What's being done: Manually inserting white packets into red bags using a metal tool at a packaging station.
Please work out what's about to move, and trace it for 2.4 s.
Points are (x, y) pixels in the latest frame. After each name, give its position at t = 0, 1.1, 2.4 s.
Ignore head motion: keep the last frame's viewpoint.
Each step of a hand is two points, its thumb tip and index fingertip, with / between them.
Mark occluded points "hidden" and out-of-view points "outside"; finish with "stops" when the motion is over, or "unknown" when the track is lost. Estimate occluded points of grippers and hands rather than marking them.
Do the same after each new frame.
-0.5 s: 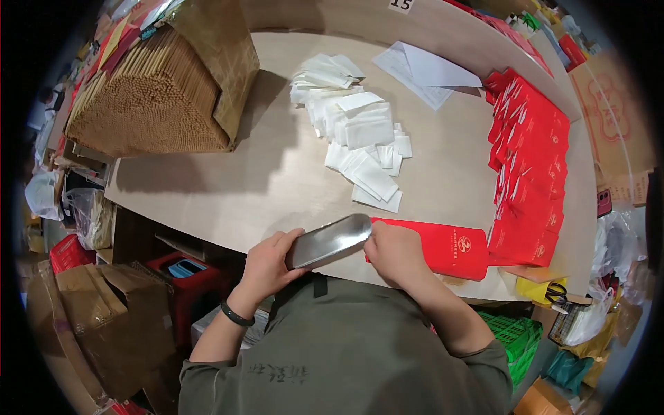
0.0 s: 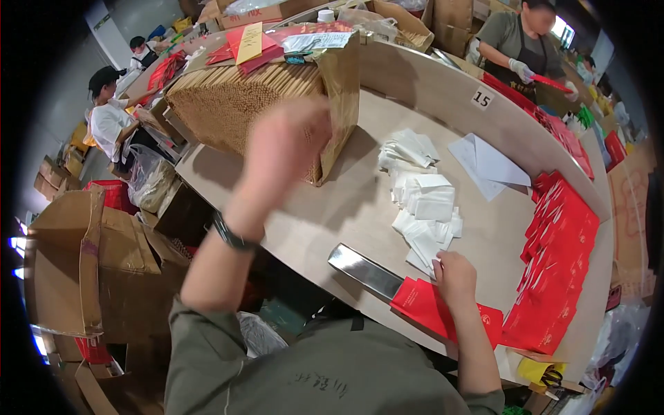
metal scoop tool: (366, 272) (366, 272) (410, 277)
red paper bag with gold logo: (441, 312) (451, 312) (538, 320)
white packet: (434, 264) (369, 265) hidden
left hand: (330, 135)/(326, 120) (294, 251)/(302, 247) (374, 318)/(375, 297)
right hand: (430, 265)/(436, 265) (392, 310)/(401, 296) (468, 303)/(480, 295)

